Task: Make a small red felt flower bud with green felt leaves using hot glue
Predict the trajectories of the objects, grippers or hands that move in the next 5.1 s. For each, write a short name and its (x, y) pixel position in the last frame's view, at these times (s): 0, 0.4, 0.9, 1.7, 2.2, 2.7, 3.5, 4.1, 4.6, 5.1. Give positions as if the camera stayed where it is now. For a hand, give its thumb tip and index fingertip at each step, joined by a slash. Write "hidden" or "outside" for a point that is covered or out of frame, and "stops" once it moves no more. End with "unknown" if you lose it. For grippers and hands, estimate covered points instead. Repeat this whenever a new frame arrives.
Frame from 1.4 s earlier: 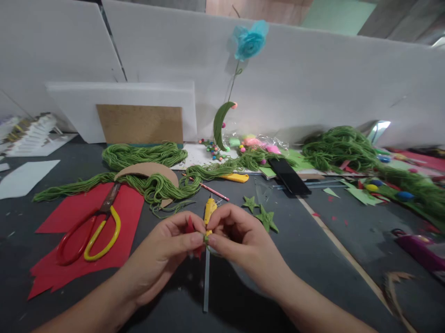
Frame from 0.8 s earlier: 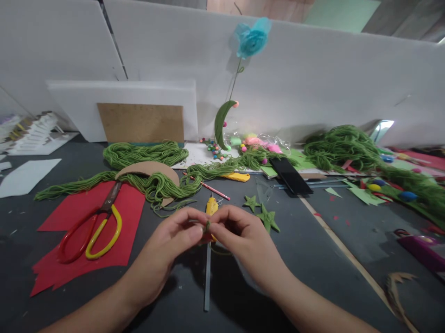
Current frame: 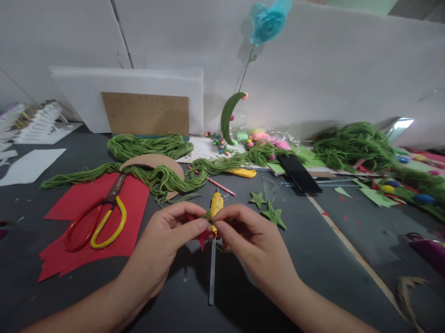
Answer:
red star cutout partly wrapped in green yarn: (205, 232) (205, 233) (218, 247) (228, 273) (227, 262) (215, 262) (203, 243) (201, 241) (191, 231) (198, 233)
left hand: (210, 217)/(207, 217) (209, 220)/(205, 220) (204, 249)/(233, 248) (213, 267)/(245, 275) (215, 261)/(232, 273) (221, 247)/(215, 253) (217, 228)/(213, 228) (217, 227)/(214, 228) (209, 229)/(206, 232) (212, 222)/(209, 224)
right hand: (217, 224)/(214, 228) (216, 226)/(212, 229) (217, 242)/(221, 245) (220, 265)/(230, 263) (223, 251)/(229, 255) (227, 239)/(227, 247) (228, 228)/(223, 234) (227, 230)/(220, 233) (222, 240)/(221, 249) (223, 232)/(215, 237)

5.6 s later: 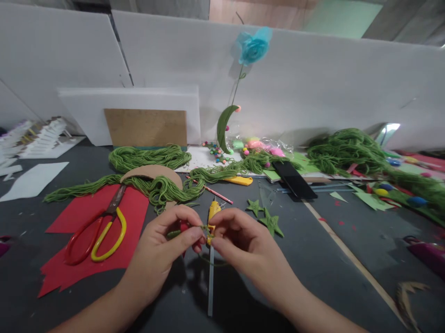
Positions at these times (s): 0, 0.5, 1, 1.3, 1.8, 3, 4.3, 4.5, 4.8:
red star cutout partly wrapped in green yarn: (189, 233) (189, 242) (216, 256) (196, 247) (195, 247) (192, 253) (191, 244) stops
left hand: (201, 227)/(199, 230) (204, 238)/(204, 243) (205, 253)/(219, 261) (205, 247)/(217, 245) (209, 234)/(207, 234) (207, 246)/(210, 257) (209, 229)/(207, 236) (210, 232)/(209, 238) (210, 234)/(208, 240)
right hand: (213, 237)/(212, 232) (217, 254)/(213, 257) (214, 245)/(217, 245) (213, 245)/(217, 245) (208, 240)/(214, 248) (210, 240)/(215, 245) (214, 233)/(210, 236) (215, 234)/(211, 236) (212, 236)/(212, 239)

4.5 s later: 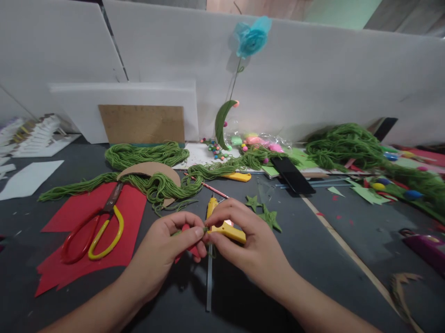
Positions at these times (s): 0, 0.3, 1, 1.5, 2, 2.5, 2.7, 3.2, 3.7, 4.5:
red star cutout partly wrapped in green yarn: (189, 240) (190, 242) (187, 236) (190, 236) (189, 236) (192, 237) (199, 224) (196, 236) (200, 248) (192, 240)
left hand: (207, 228)/(206, 234) (208, 231)/(206, 236) (203, 223)/(202, 229) (205, 225)/(204, 231) (204, 222)/(202, 229) (206, 225)/(206, 229) (207, 223)/(207, 217) (206, 224)/(203, 230) (209, 235)/(200, 231) (201, 227)/(198, 230)
right hand: (213, 229)/(208, 232) (210, 232)/(209, 235) (218, 210)/(229, 227) (209, 227)/(204, 229) (209, 224)/(209, 227) (209, 223)/(211, 230) (216, 215)/(216, 224) (213, 217)/(206, 210) (209, 229)/(206, 233) (210, 230)/(206, 238)

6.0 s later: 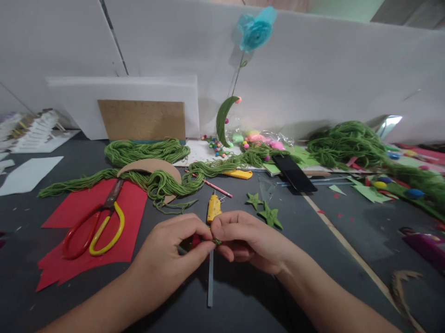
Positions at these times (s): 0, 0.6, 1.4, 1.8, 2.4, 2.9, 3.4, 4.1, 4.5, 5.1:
red star cutout partly wrapped in green yarn: (197, 240) (187, 226) (183, 219) (181, 219) (187, 226) (189, 225) (189, 239) (188, 232) (187, 224) (182, 218)
left hand: (208, 242)/(210, 250) (199, 213)/(196, 214) (194, 214)/(193, 205) (192, 214)/(189, 205) (192, 225)/(195, 220) (195, 227)/(197, 222) (207, 234)/(200, 231) (203, 232)/(201, 235) (196, 223)/(200, 230) (192, 217)/(194, 218)
right hand: (214, 234)/(221, 241) (199, 212)/(204, 218) (203, 222)/(202, 226) (203, 222)/(202, 229) (203, 222)/(202, 229) (205, 222)/(205, 228) (206, 230)/(209, 235) (203, 224)/(209, 230) (204, 222)/(207, 228) (204, 224)/(197, 226)

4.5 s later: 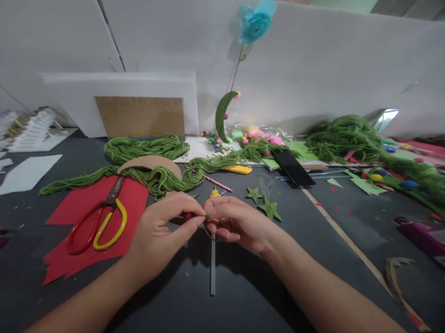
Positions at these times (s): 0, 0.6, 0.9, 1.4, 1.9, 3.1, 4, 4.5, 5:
red star cutout partly wrapped in green yarn: (191, 216) (185, 211) (191, 216) (191, 226) (191, 218) (181, 210) (213, 235) (183, 210) (184, 208)
left hand: (199, 215)/(203, 221) (195, 210)/(197, 211) (200, 215)/(202, 220) (206, 214)/(201, 216) (202, 219)/(202, 225) (192, 206)/(193, 210) (199, 234)/(216, 235) (194, 207)/(197, 208) (199, 206)/(200, 206)
right hand: (207, 214)/(210, 219) (206, 216)/(200, 219) (206, 211)/(208, 214) (208, 212)/(208, 217) (207, 214)/(210, 217) (206, 216)/(201, 221) (211, 227)/(218, 239) (200, 216)/(203, 231) (210, 204)/(206, 208)

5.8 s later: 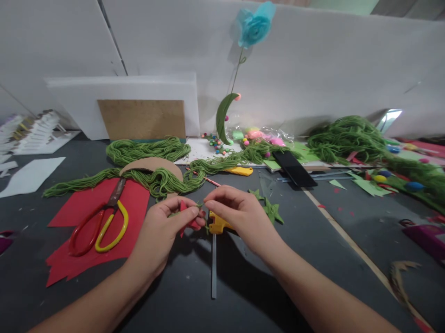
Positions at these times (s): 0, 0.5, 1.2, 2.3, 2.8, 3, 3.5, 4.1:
red star cutout partly wrapped in green yarn: (186, 214) (189, 215) (191, 220) (189, 213) (198, 207) (199, 207) (190, 209) (183, 210)
left hand: (199, 207)/(198, 211) (200, 205)/(200, 208) (201, 207)/(198, 208) (197, 206)/(196, 207) (183, 187)/(200, 199) (200, 200)/(203, 207) (200, 204)/(198, 207) (193, 207)/(192, 211)
right hand: (207, 203)/(206, 207) (205, 202)/(200, 201) (204, 209)/(201, 213) (201, 204)/(201, 205) (211, 194)/(214, 201) (211, 195)/(214, 201) (204, 204)/(204, 208) (204, 216)/(200, 217)

